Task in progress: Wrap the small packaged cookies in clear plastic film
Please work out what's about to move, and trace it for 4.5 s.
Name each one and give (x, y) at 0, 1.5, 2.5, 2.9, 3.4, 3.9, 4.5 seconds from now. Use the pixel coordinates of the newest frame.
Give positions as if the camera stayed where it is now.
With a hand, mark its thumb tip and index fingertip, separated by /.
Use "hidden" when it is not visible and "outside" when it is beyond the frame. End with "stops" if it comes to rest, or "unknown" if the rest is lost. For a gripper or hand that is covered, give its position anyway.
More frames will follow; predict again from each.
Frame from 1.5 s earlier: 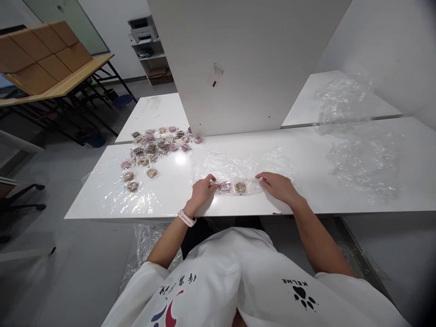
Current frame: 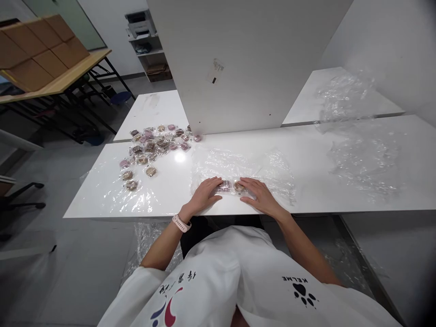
clear plastic film sheet: (242, 173) (242, 172) (251, 172) (251, 173) (255, 173) (247, 171) (227, 169)
left hand: (222, 196)/(226, 182) (196, 195)/(196, 191) (239, 192)/(239, 177) (240, 193)/(241, 178) (241, 193)/(242, 178) (242, 193)/(241, 178) (232, 190)/(236, 185)
right hand: (242, 197)/(237, 182) (228, 189)/(222, 180) (286, 188)/(290, 177) (276, 180)/(277, 170) (323, 182)/(319, 187) (262, 173)/(263, 173) (231, 183)/(225, 180)

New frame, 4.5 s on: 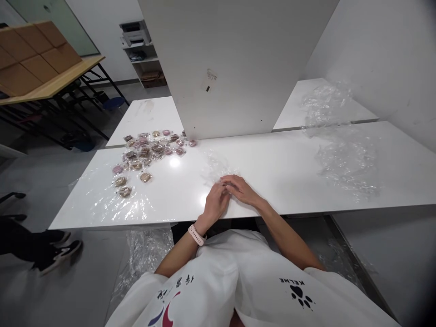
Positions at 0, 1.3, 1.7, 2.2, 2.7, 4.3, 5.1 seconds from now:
clear plastic film sheet: (222, 173) (218, 170) (217, 163) (231, 172) hidden (279, 130) (279, 130)
pink and tan packaged cookie pair: hidden (221, 175) (217, 163) (231, 172) hidden (279, 130) (279, 130)
clear plastic film sheet: (348, 164) (348, 164) (348, 164) (348, 164) (348, 164) (260, 215) hidden
left hand: (227, 194)/(231, 189) (215, 170)/(209, 162) (213, 167)/(208, 160) (215, 166)/(211, 158) (215, 168)/(216, 161) (221, 169)/(220, 167) (192, 178)/(191, 172)
right hand: (227, 187)/(220, 184) (224, 179)/(220, 170) (221, 164)/(221, 164) (232, 168)/(230, 159) unknown

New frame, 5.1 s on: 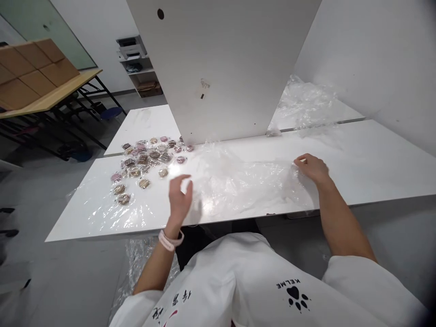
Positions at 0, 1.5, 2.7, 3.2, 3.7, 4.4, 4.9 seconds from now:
clear plastic film sheet: hidden (235, 182) (253, 179) (252, 180) (252, 178) (251, 174) (244, 176)
dark and pink packaged cookie pair: (181, 160) (181, 160) (214, 177) (231, 193) (231, 193) (235, 189) (232, 189)
left hand: (191, 181)/(190, 176) (182, 166)/(175, 155) (208, 176)/(218, 175) (220, 230)/(222, 201) (210, 187)/(210, 189) (231, 197)/(236, 184) (224, 189)/(224, 187)

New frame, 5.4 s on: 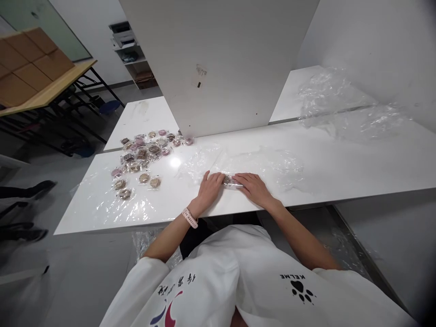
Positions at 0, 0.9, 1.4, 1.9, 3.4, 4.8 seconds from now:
clear plastic film sheet: (244, 169) (240, 176) (240, 175) (218, 175) (237, 172) (275, 116)
dark and pink packaged cookie pair: (230, 181) (234, 183) (235, 182) (231, 182) (237, 180) (275, 116)
left hand: (218, 185)/(227, 180) (244, 203)/(243, 183) (246, 200)/(246, 184) (226, 200)/(227, 192) (227, 186)/(237, 175) (224, 162)/(225, 159)
right hand: (237, 188)/(232, 180) (277, 186)/(280, 193) (263, 190)/(266, 181) (233, 186)/(224, 183) (244, 181)/(239, 173) (271, 118)/(273, 110)

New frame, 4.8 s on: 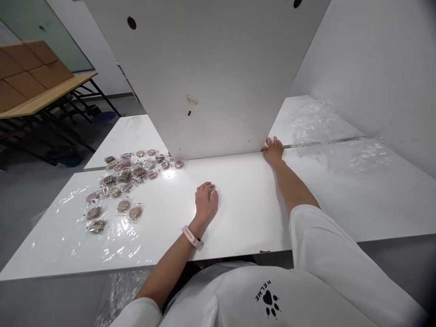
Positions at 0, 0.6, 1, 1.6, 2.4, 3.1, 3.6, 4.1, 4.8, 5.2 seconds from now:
clear plastic film sheet: (354, 156) (345, 157) (274, 202) (268, 211) (212, 222) (194, 227) (205, 202) (203, 223) (208, 219) (208, 220)
left hand: (213, 192)/(215, 188) (212, 194)/(215, 189) (221, 204)/(224, 208) (239, 230)/(240, 223) (164, 217)/(162, 219) (155, 194)/(148, 195) (159, 248)/(147, 245) (160, 236)/(166, 213) (145, 208)/(134, 198) (147, 212)/(149, 207)
right hand: (264, 146)/(266, 137) (313, 173)/(308, 168) (218, 239)/(201, 231) (318, 213)/(325, 204) (266, 184)/(259, 174) (224, 181)/(222, 180) (268, 222)/(258, 220) (247, 222)/(234, 206) (226, 205)/(224, 192) (228, 220)/(223, 206)

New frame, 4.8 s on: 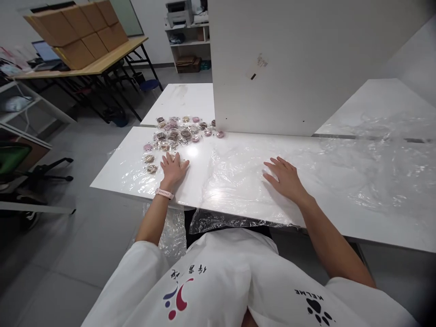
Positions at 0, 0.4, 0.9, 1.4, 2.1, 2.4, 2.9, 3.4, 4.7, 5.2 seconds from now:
clear plastic film sheet: (244, 184) (243, 186) (251, 180) (257, 180) (254, 177) (258, 173) (258, 170) (255, 169) (252, 179) (249, 177)
tan packaged cookie pair: (173, 164) (181, 166) (249, 187) (256, 197) (256, 196) (256, 196) (254, 193) (250, 190) (252, 180) (251, 179)
left hand: (189, 164)/(180, 154) (191, 167)/(192, 164) (239, 189)/(255, 183) (252, 228)/(252, 191) (229, 208)/(230, 210) (223, 191)/(215, 200) (233, 197)/(238, 193) (239, 188)/(237, 186) (243, 180)/(245, 176) (235, 187)/(236, 186)
right hand: (266, 175)/(263, 165) (263, 190)/(259, 178) (264, 189)/(260, 178) (264, 193)/(260, 183) (286, 223)/(278, 215) (299, 207)/(286, 202) (274, 201)/(265, 196) (266, 190)/(259, 187) (263, 184)/(258, 178) (255, 185)/(252, 178)

